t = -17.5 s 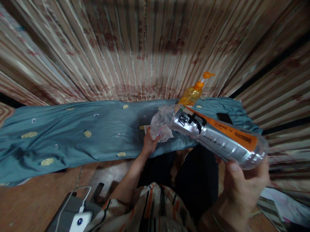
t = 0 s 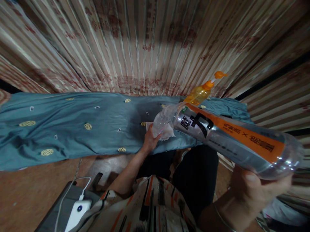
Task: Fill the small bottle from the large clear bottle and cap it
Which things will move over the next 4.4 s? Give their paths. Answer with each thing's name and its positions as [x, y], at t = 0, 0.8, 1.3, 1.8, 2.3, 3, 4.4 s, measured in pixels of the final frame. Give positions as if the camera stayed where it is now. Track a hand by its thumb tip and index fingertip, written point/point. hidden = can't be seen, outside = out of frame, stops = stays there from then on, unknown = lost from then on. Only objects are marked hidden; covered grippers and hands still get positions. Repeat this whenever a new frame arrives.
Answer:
large clear bottle with orange and silver label: [233, 139] [234, 139] [234, 139] [235, 139] [235, 140] [236, 138] [235, 133]
right hand: [237, 165]/[287, 146] [231, 165]/[290, 157] [236, 169]/[292, 150] [235, 170]/[290, 153] [236, 169]/[292, 157] [235, 169]/[291, 150] [246, 161]/[279, 139]

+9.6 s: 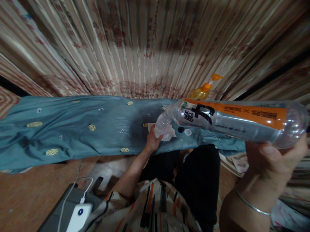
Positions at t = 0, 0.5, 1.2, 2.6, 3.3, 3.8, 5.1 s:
right hand: [253, 147]/[281, 117] [250, 145]/[275, 122] [251, 145]/[277, 117] [250, 145]/[281, 115] [249, 146]/[285, 110] [250, 146]/[288, 109] [249, 147]/[288, 109]

